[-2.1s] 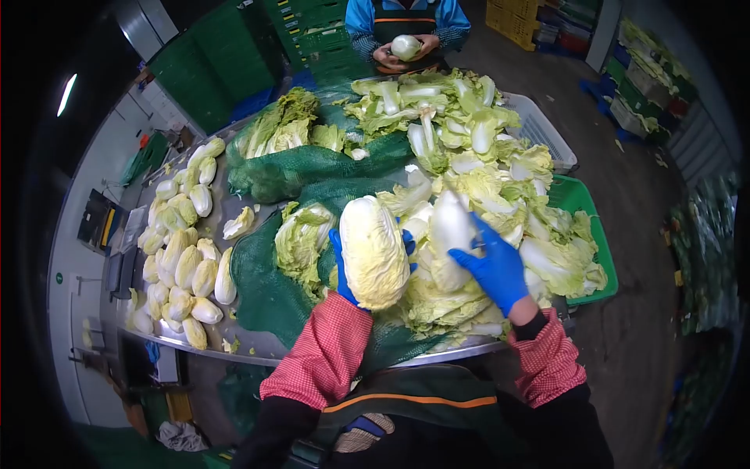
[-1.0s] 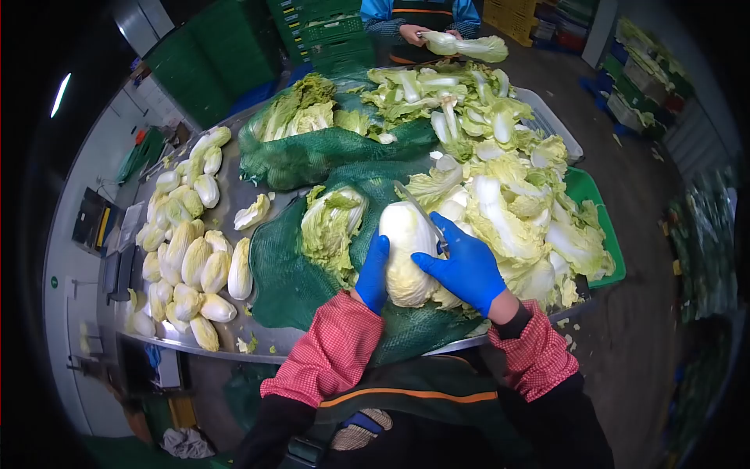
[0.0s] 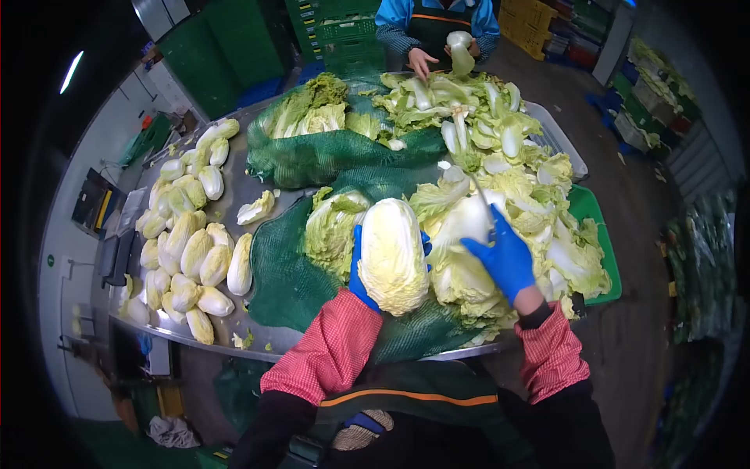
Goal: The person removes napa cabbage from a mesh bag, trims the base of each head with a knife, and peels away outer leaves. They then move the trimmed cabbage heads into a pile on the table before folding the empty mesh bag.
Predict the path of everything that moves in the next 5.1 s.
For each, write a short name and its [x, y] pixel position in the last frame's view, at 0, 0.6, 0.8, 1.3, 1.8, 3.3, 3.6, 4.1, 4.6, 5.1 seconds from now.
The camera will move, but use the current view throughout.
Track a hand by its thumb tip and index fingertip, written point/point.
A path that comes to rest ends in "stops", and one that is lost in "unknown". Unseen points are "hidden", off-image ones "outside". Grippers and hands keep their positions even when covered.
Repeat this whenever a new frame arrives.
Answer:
curved knife: [484, 205] [471, 215] [502, 204] [469, 212] [472, 208] [474, 212] [442, 210] [379, 217] [296, 201] [310, 209]
pale yellow napa cabbage: [393, 256] [444, 252] [438, 258] [448, 255] [453, 260] [392, 265] [389, 266] [352, 250] [218, 241] [153, 254]
left hand: [364, 226]/[408, 220] [431, 232]/[431, 219] [399, 223]/[454, 224] [424, 230]/[446, 232] [432, 238]/[432, 228] [361, 230]/[418, 236] [361, 235]/[410, 239] [320, 238]/[336, 226] [209, 245]/[224, 234] [149, 259]/[160, 255]
right hand: [467, 240]/[488, 208] [466, 257]/[468, 219] [492, 234]/[489, 217] [472, 248]/[470, 233] [476, 250]/[469, 225] [460, 247]/[469, 226] [420, 251]/[439, 220] [378, 233]/[378, 226] [299, 236]/[300, 223] [311, 238]/[313, 232]

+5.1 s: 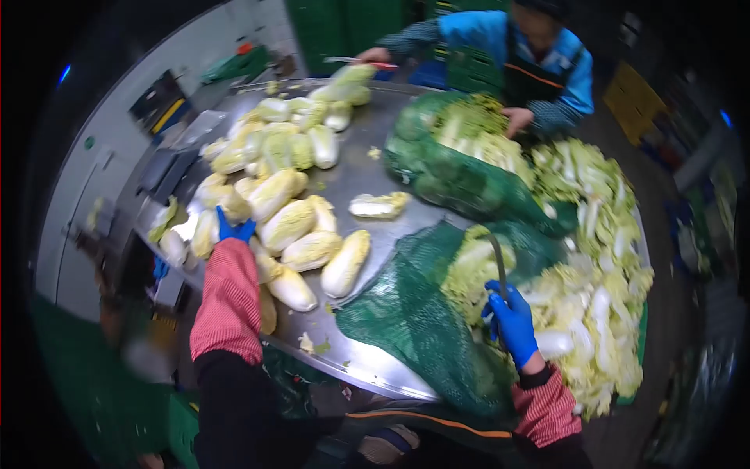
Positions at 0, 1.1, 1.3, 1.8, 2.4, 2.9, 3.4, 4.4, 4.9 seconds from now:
curved knife: [499, 264] [583, 312] [580, 311] [593, 315] [591, 340] [581, 329] [578, 323] [592, 318] [580, 335]
pale yellow napa cabbage: [230, 203] [234, 238] stops
large leafy napa cabbage: [475, 272] [478, 283] [491, 284] [482, 325] [558, 345] [559, 345] [555, 344] stops
left hand: [221, 206]/[235, 204] [489, 275]/[460, 243] [502, 284]/[479, 247] [478, 312]/[478, 296] [548, 364]/[559, 307] [550, 361]/[560, 308] [554, 344]/[548, 305] [545, 326]/[556, 300] [547, 347]/[550, 316]
right hand: [492, 297]/[489, 287] [574, 334]/[565, 331] [570, 335]/[562, 331] [583, 339]/[574, 335] [584, 362]/[580, 352] [581, 355]/[580, 352] [584, 350]/[585, 348] [583, 339]/[587, 332] [567, 354]/[578, 346]

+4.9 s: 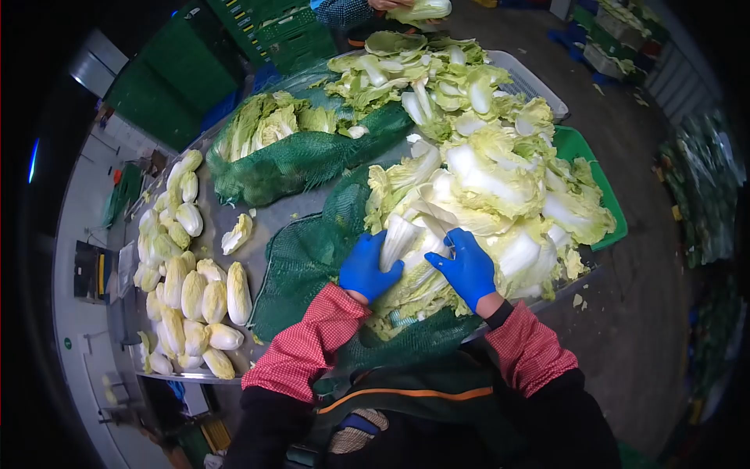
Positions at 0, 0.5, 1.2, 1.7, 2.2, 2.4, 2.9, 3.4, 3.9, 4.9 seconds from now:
curved knife: [436, 227] [440, 239] [466, 196] [412, 191] [421, 195] [414, 198] [406, 202] [399, 205] [399, 216] [406, 197]
large leafy napa cabbage: [412, 258] [419, 258] [386, 240] [392, 246] [388, 245] [397, 252] [346, 242] [382, 262] [384, 255] [385, 245]
left hand: [401, 264]/[384, 232] [420, 270]/[407, 226] [385, 221]/[389, 209] [386, 246]/[374, 205] [340, 212]/[385, 197] [376, 230]/[380, 217] [313, 220]/[359, 199] [345, 235]/[379, 227] [343, 233]/[372, 221] [331, 212]/[379, 204]
right hand: [429, 259]/[447, 240] [433, 267]/[450, 255] [474, 239]/[477, 231] [411, 246]/[421, 205] [412, 236]/[410, 213] [411, 257]/[422, 213] [435, 249]/[449, 207] [404, 258]/[403, 222] [398, 261]/[411, 208] [398, 244]/[400, 218]

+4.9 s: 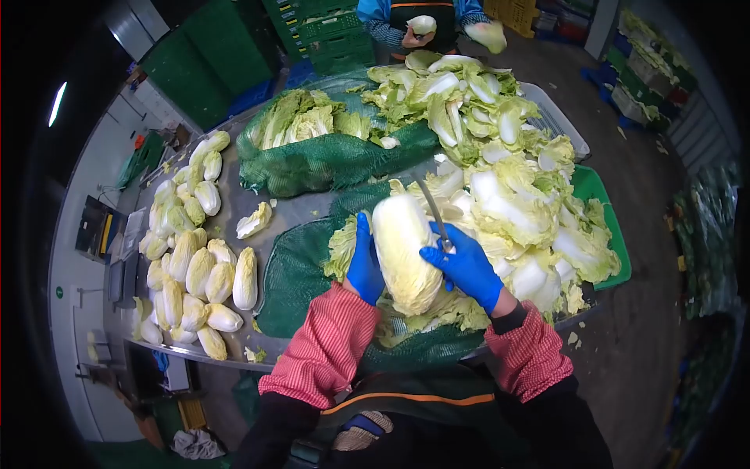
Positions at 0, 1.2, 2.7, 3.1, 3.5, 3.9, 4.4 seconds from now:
curved knife: [434, 211] [412, 215] [411, 210] [403, 228] [423, 226] [339, 214] [298, 235]
large leafy napa cabbage: [407, 253] [399, 256] [387, 246] [386, 262] [362, 270] [326, 274] [170, 278]
left hand: [360, 213]/[405, 214] [375, 226]/[393, 223] [351, 214]/[393, 211] [365, 239]/[382, 230] [328, 236]/[370, 229] [313, 270]/[330, 248] [153, 280]/[167, 271]
right hand: [421, 253]/[424, 230] [414, 260]/[421, 221] [405, 260]/[409, 236] [404, 268]/[407, 235] [407, 253]/[424, 219] [339, 248]/[340, 237] [304, 263]/[305, 257]

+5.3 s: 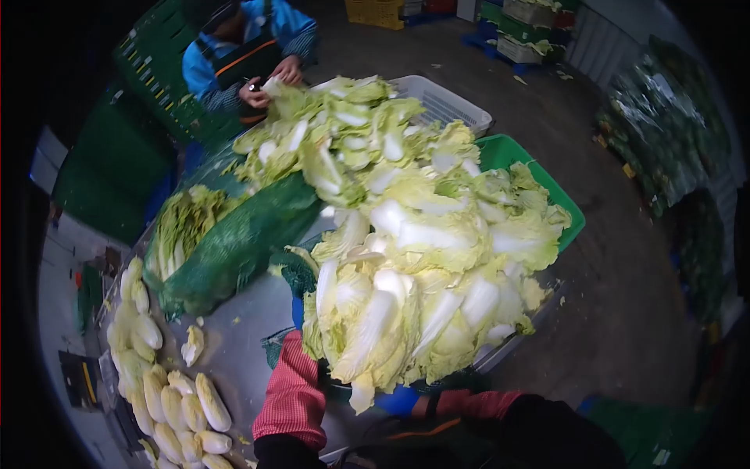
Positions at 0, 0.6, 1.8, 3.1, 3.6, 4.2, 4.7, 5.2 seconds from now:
curved knife: hidden hidden [667, 71] [275, 400] [269, 428] [254, 436] hidden hidden
green mesh bag: [302, 293] [467, 240] [588, 93] hidden outside hidden hidden hidden
heap of loose cabbage leaves: [416, 287] [509, 196] [534, 208] [534, 208] [534, 208] [534, 208] hidden hidden
trimmed cabbage heart: [212, 402] [212, 402] [212, 402] [212, 402] [212, 402] [210, 404] [205, 402] [190, 396]
trimmed cabbage heart: [218, 466] [218, 466] [218, 466] [218, 466] [218, 466] [218, 466] [218, 466] [184, 464]
trimmed cabbage heart: [194, 414] [194, 414] [194, 414] [194, 414] [194, 414] [194, 414] [186, 413] [171, 410]
trimmed cabbage heart: [174, 409] [174, 409] [174, 409] [174, 409] [174, 409] [174, 409] [174, 409] [157, 404]
left hand: [319, 293]/[322, 291] [447, 173]/[441, 181] [573, 147]/[559, 124] unknown
right hand: [372, 401]/[363, 387] [507, 245]/[497, 232] [653, 80]/[646, 73] [301, 419]/[299, 415] [282, 441]/[270, 419] [204, 421]/[221, 402] [198, 421]/[212, 403] [185, 414]/[194, 391]

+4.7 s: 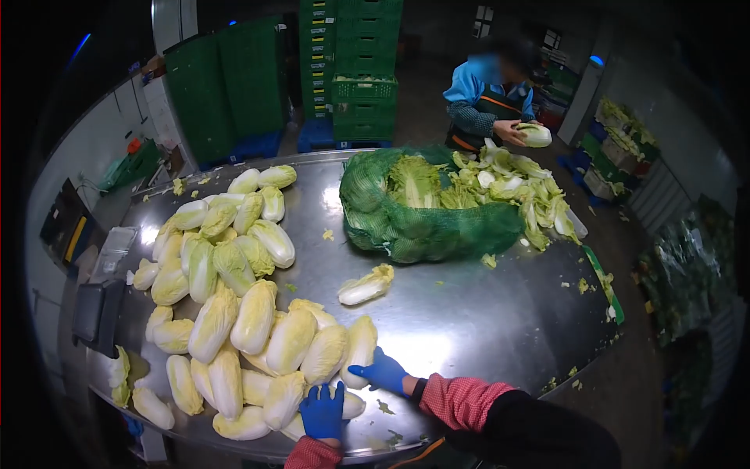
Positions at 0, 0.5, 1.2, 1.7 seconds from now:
large leafy napa cabbage: [254, 315] [254, 315] [194, 289] [184, 299]
trimmed cabbage heart: [359, 349] [326, 337] [281, 295] [274, 301]
trimmed cabbage heart: [340, 403] [320, 392] [278, 351] [282, 355]
trimmed cabbage heart: [243, 423] [236, 429] [308, 418] [308, 418]
trimmed cabbage heart: [325, 354] [295, 343] [247, 301] [236, 304]
trimmed cabbage heart: [291, 340] [267, 326] [222, 293] [213, 291]
left hand: [345, 415]/[338, 386] [330, 408]/[313, 381] [288, 353]/[262, 338] [260, 362]/[235, 344]
right hand: [351, 368]/[365, 354] [315, 356]/[332, 334] [265, 310]/[283, 292] [280, 333]/[293, 311]

